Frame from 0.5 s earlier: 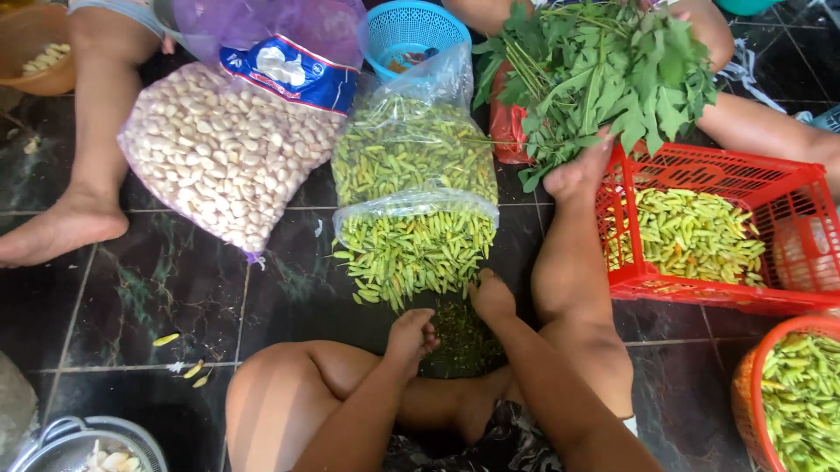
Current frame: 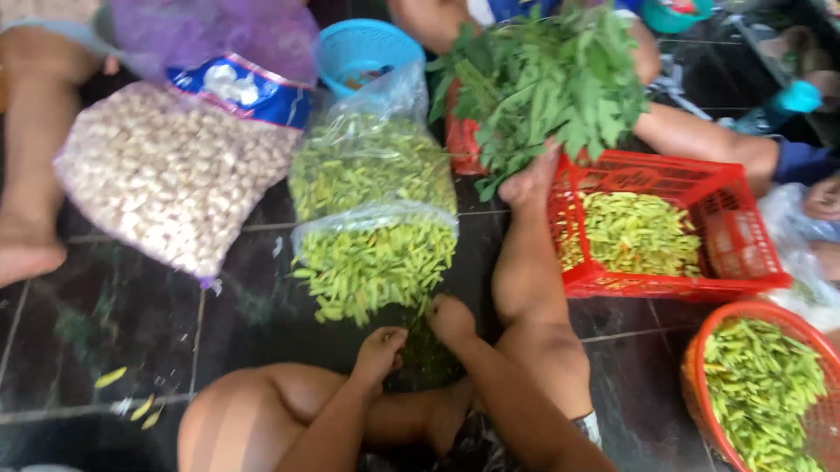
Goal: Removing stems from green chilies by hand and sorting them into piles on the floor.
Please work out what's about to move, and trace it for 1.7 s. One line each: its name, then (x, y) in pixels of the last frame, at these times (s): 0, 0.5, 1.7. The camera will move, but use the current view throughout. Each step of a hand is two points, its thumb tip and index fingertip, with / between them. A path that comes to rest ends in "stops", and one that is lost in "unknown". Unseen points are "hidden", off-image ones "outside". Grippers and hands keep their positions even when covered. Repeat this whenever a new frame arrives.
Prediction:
small green chili: (425, 307) (403, 325) (414, 318)
right hand: (431, 316)/(434, 313) (407, 326)/(404, 333) (416, 312)/(416, 304)

